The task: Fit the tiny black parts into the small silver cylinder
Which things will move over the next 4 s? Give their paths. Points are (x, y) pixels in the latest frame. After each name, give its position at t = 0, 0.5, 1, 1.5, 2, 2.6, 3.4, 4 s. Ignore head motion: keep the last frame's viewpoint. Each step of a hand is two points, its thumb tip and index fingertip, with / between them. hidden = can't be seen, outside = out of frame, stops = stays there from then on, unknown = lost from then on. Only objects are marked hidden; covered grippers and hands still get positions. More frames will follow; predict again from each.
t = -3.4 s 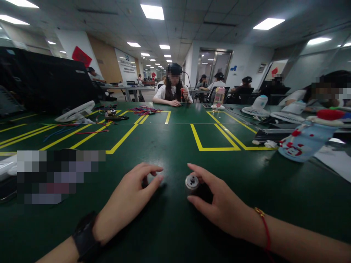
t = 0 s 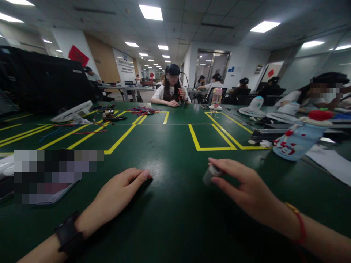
small silver cylinder: (212, 174) (188, 184) (193, 183) (280, 168) (280, 169) (280, 169) (259, 165) (186, 183)
left hand: (149, 173)/(151, 180) (184, 179)/(188, 174) (185, 190)/(190, 188) (140, 169)/(144, 168) (139, 168)/(140, 158) (142, 172)/(144, 177) (145, 174)/(147, 179) (180, 180)/(185, 175)
right hand: (220, 179)/(212, 160) (189, 197)/(189, 165) (195, 196)/(190, 169) (272, 171)/(280, 159) (191, 195)/(186, 183) (285, 160)/(291, 164) (261, 170)/(262, 159) (188, 200)/(189, 166)

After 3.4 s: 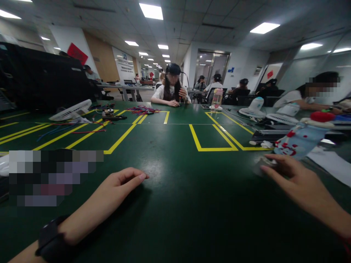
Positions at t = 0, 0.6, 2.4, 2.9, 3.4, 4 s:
small silver cylinder: (263, 167) (190, 184) (286, 171) (286, 171) (286, 171) (198, 186)
left hand: (147, 175)/(149, 179) (184, 181)/(188, 176) (140, 165)/(141, 166) (141, 166)/(143, 167) stops
right hand: (265, 171)/(265, 160) (191, 201)/(192, 167) (243, 167)/(243, 164) unknown

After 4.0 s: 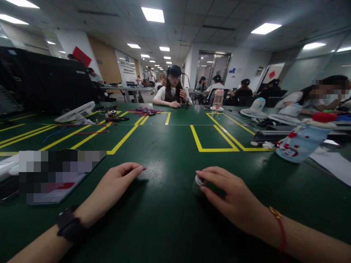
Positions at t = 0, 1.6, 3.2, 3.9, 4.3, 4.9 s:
small silver cylinder: (199, 185) hidden (287, 171) (196, 191) (196, 192) (204, 186)
left hand: (145, 166)/(146, 170) (138, 168)/(138, 159) (146, 175)/(146, 168) (147, 174)/(147, 169) (196, 184)/(203, 185) (189, 196)/(193, 196)
right hand: (209, 190)/(198, 175) (260, 174)/(269, 156) (295, 165)/(296, 162) (198, 202)/(189, 177) (196, 206)/(195, 175) (207, 196)/(209, 162)

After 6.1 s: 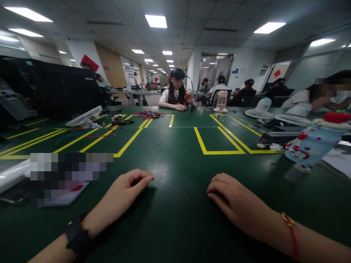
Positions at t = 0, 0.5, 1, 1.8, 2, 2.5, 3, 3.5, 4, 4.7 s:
small silver cylinder: (298, 173) (298, 173) (298, 173) (298, 173) (296, 172) (202, 191) (201, 191) (208, 192) (289, 170) (293, 171)
left hand: (153, 177)/(154, 182) (154, 178)/(155, 182) (154, 179)/(156, 183) (154, 180)/(156, 184) (154, 179)/(156, 184) (163, 181)/(165, 183) (202, 183)/(207, 187) (195, 196)/(198, 199) (160, 176)/(162, 176) (156, 171)/(158, 174)
right hand: (215, 194)/(210, 195) (306, 172)/(312, 175) (306, 166)/(310, 169) (304, 166)/(304, 165) (299, 168)/(302, 167) (204, 204)/(200, 186) (198, 209)/(201, 176) (208, 204)/(205, 181) (284, 169)/(288, 160) (243, 164)/(241, 161)

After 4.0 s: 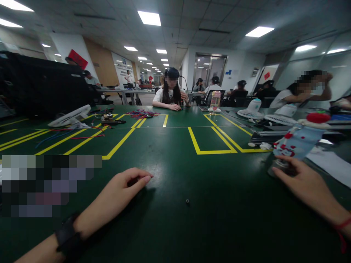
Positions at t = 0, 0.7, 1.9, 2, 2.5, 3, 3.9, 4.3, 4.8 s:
small silver cylinder: (278, 168) (281, 170) (281, 170) (280, 170) (194, 194) (197, 194) (260, 175) (280, 170) (280, 170)
tiny black ring part: (187, 202) hidden hidden hidden (194, 190) (189, 182) (188, 201) hidden hidden
left hand: (152, 178)/(155, 179) (148, 173)/(150, 176) (149, 176)/(151, 178) (149, 175)/(151, 178) (160, 183)/(162, 167) (189, 184)/(192, 186) (136, 174)/(138, 167) (138, 178)/(140, 171) (140, 179)/(142, 172)
right hand: (273, 167)/(277, 159) (235, 164)/(233, 161) unknown

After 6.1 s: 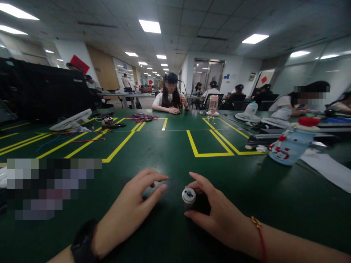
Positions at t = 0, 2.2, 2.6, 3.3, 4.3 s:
small silver cylinder: (189, 199) (288, 174) (288, 174) (288, 174) (190, 182)
left hand: (165, 187)/(170, 180) (131, 171)/(134, 169) (131, 171)/(134, 169) (131, 171)/(134, 169) (137, 175)/(140, 172)
right hand: (191, 217)/(191, 175) (294, 166)/(299, 169) (298, 166)/(303, 167) (294, 166)/(299, 168) (191, 190)/(186, 171)

